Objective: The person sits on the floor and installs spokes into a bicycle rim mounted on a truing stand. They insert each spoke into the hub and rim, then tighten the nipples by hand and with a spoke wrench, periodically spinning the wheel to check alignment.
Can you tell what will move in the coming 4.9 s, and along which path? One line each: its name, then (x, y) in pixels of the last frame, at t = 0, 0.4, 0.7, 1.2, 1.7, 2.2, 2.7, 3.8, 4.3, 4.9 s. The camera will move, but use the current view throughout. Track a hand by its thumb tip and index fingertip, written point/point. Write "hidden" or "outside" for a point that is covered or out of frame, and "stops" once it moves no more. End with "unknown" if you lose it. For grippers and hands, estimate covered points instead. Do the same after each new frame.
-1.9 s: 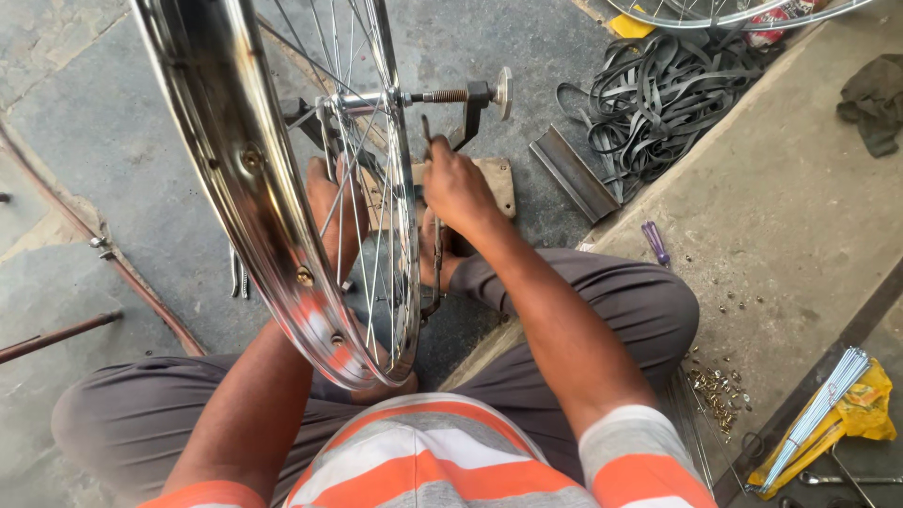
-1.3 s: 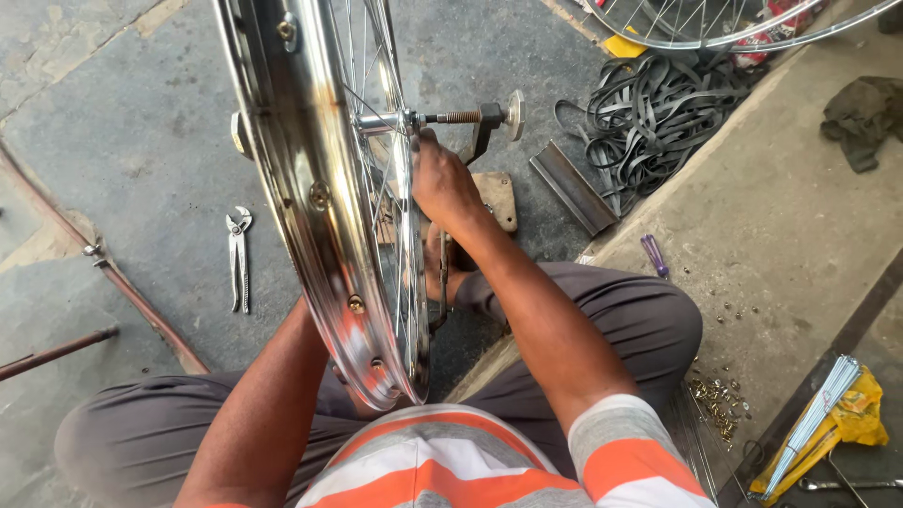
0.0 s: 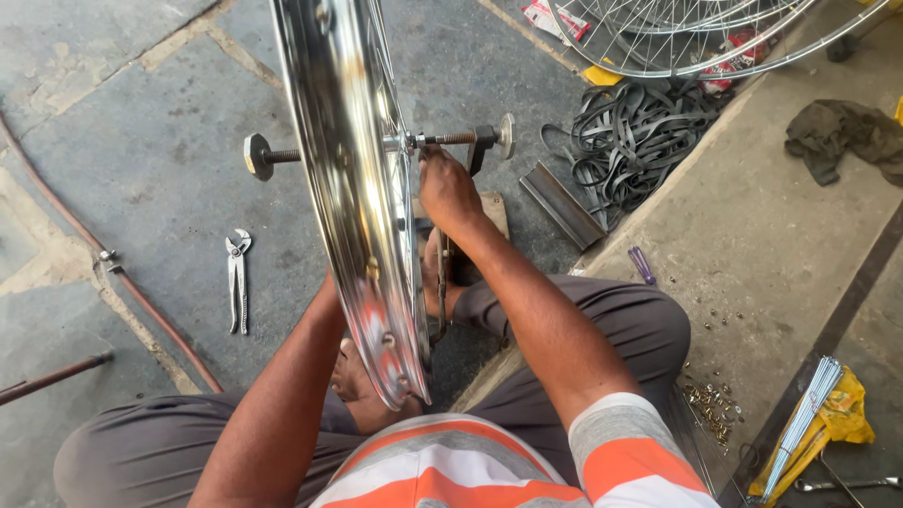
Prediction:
chrome spoked bicycle wheel: (367, 155) (367, 155) (367, 155) (373, 151) (394, 139) stops
small steel spanner: (422, 150) (424, 153) hidden hidden hidden hidden hidden (503, 263) stops
small curved-handle pliers: hidden hidden (349, 185) (354, 183) (352, 172) (350, 176) (346, 214) hidden (288, 292) hidden
left hand: (382, 210)/(390, 206) (374, 211)/(385, 210) (369, 191)/(376, 187) (372, 186)/(371, 185) (370, 178)/(370, 181) (372, 174)/(368, 177) (370, 223)/(364, 223) (286, 191)/(309, 197) (350, 218)/(358, 223) (333, 163)/(329, 138)
right hand: (416, 151)/(417, 145) (423, 176)/(429, 180) (420, 190)/(429, 181) (409, 59)/(377, 10) (443, 306)/(435, 286) (451, 283)/(457, 259) (472, 271)/(477, 256) (492, 143)/(491, 122) (450, 150)/(455, 119) (447, 150)/(450, 120)

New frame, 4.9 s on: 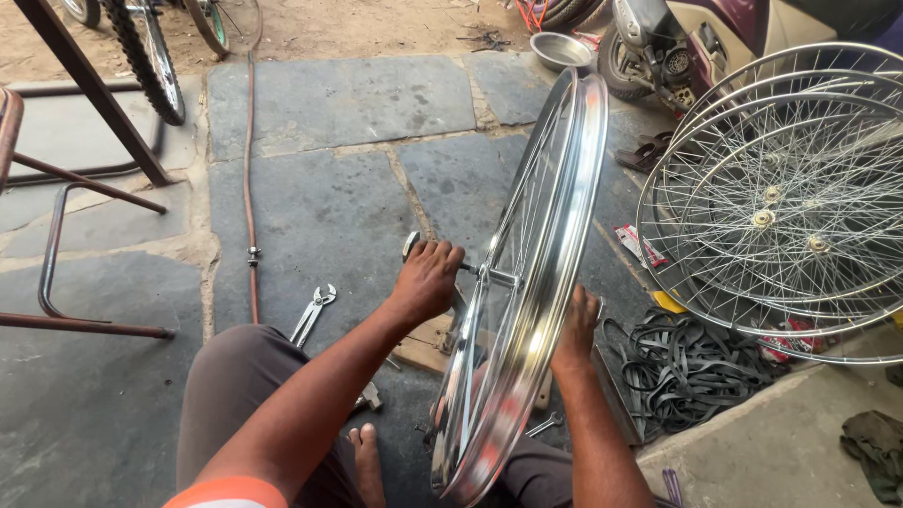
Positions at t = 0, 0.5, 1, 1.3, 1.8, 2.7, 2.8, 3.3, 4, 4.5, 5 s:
right hand: (536, 306)/(548, 285) (540, 302)/(558, 284) (534, 309)/(546, 290) (533, 308)/(545, 293) (541, 301)/(556, 285) (538, 304)/(550, 288) (540, 302)/(554, 285) (560, 289)/(564, 291) (544, 306)/(564, 287) stops

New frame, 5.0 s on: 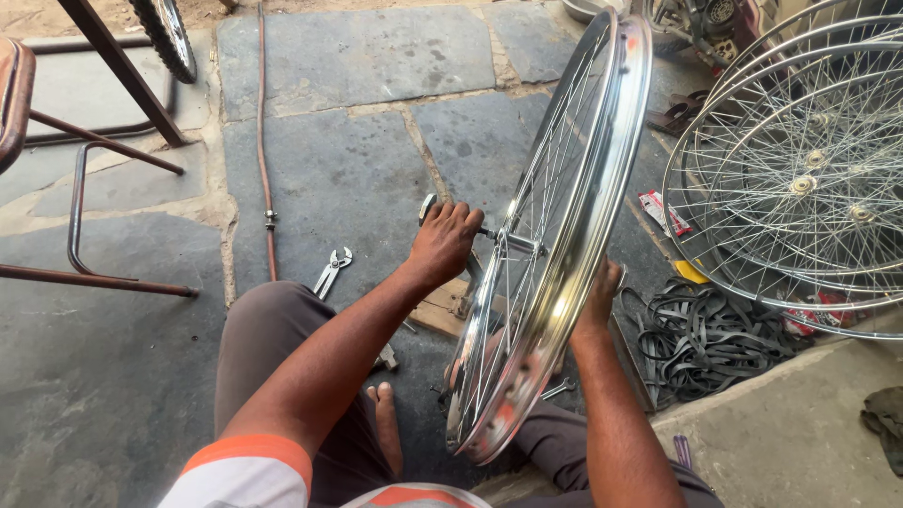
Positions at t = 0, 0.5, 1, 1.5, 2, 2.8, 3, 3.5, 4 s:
right hand: (559, 269)/(575, 255) (591, 251)/(589, 255) (589, 250)/(589, 254) (592, 251)/(594, 256) (571, 259)/(583, 252) (555, 273)/(569, 256) (555, 271)/(568, 255) (555, 272)/(570, 252) (626, 299)/(640, 288)

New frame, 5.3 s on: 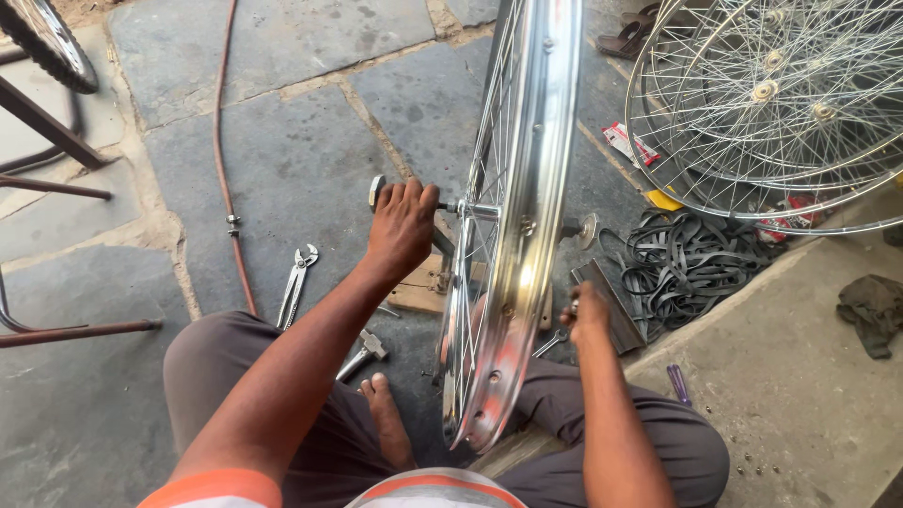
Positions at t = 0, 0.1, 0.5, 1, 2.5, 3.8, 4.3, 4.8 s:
chrome spoked bicycle wheel: (501, 214) (501, 214) (498, 223) (495, 228) (500, 299) stops
round spoke wrench: (576, 305) (594, 278) hidden hidden hidden hidden hidden hidden
left hand: (418, 213)/(427, 200) (419, 215)/(428, 201) (450, 206)/(451, 202) (452, 201)/(444, 211) (439, 355)/(424, 360) (432, 368)/(425, 365) (443, 364)/(437, 359) (439, 382)/(441, 372)
right hand: (576, 274)/(569, 282) (594, 268)/(592, 276) (577, 164)/(572, 132) (541, 186)/(527, 160) (489, 366)/(482, 362) (485, 371)/(479, 364) (496, 382)/(494, 371) (506, 380)/(505, 374)

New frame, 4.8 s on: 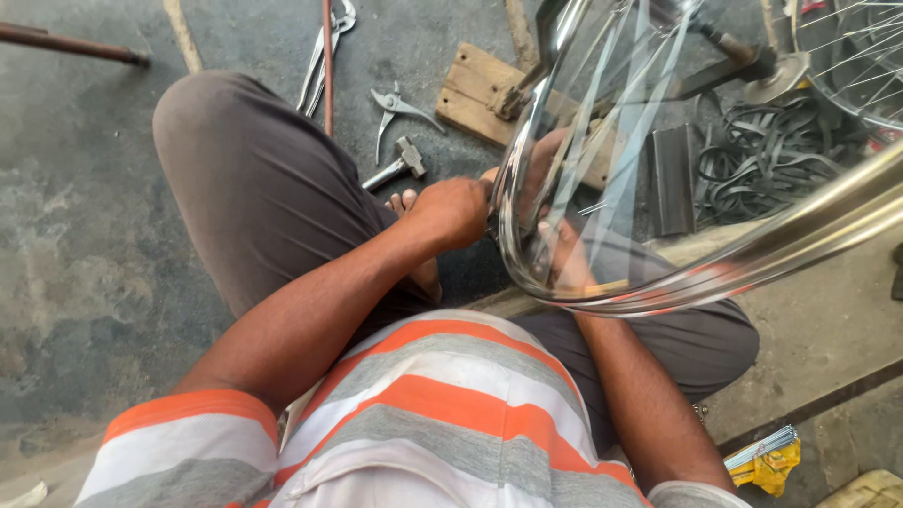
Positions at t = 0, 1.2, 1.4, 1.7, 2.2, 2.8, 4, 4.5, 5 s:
chrome spoked bicycle wheel: (670, 99) (670, 99) (733, 10) (726, 13) (741, 8) (727, 8) (737, 0) (737, 2) (731, 8)
left hand: (482, 210)/(484, 201) (481, 264)/(480, 257) (486, 268)/(483, 258) (479, 264)/(488, 248) (479, 261)/(485, 244) (473, 256)/(483, 242) (336, 237)/(324, 232) (334, 212)/(306, 204) (339, 189)/(325, 176)
right hand: (539, 225)/(537, 219) (547, 221)/(563, 193) (545, 216)/(553, 196) (547, 212)/(548, 198) (539, 208)/(543, 195) (529, 218)/(538, 201) (524, 225)/(529, 211) (528, 223)/(530, 216) (526, 228)/(533, 218)

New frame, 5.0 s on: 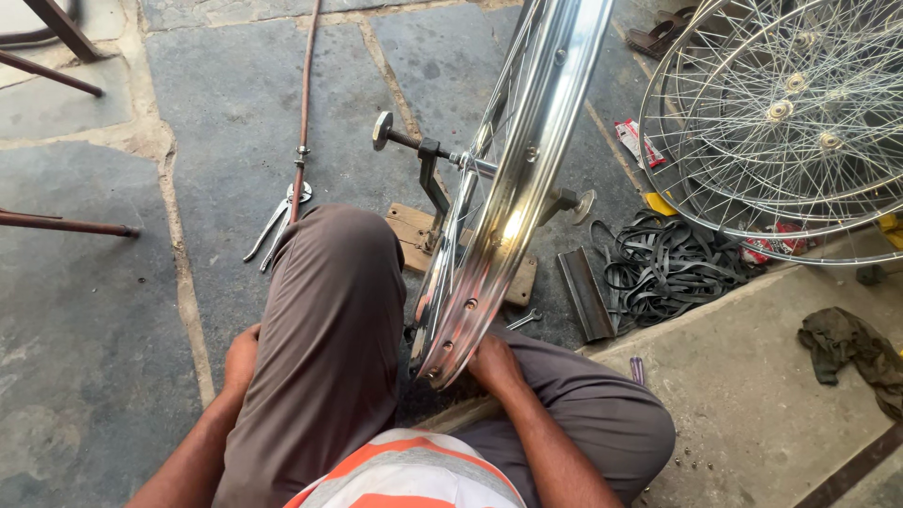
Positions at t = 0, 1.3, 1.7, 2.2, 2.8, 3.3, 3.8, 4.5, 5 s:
chrome spoked bicycle wheel: (501, 172) (499, 181) (504, 184) (506, 182) (511, 184) (513, 184) (514, 182) (519, 181) (512, 177)
round spoke wrench: hidden (399, 241) (397, 270) (399, 281) (400, 285) (399, 288) stops
left hand: (283, 324)/(273, 315) (407, 246)/(407, 232) (398, 273)/(400, 261) (399, 286)/(404, 276) (400, 291)/(402, 284) (399, 293)/(401, 287) (396, 295)/(399, 292) stops
right hand: (460, 348)/(468, 339) (446, 353)/(456, 345) (445, 360)/(455, 337) (451, 352)/(457, 334) (453, 349)/(458, 333) (452, 349)/(458, 330) (452, 344)/(455, 325) (457, 334)/(458, 323) (457, 326)/(453, 316)

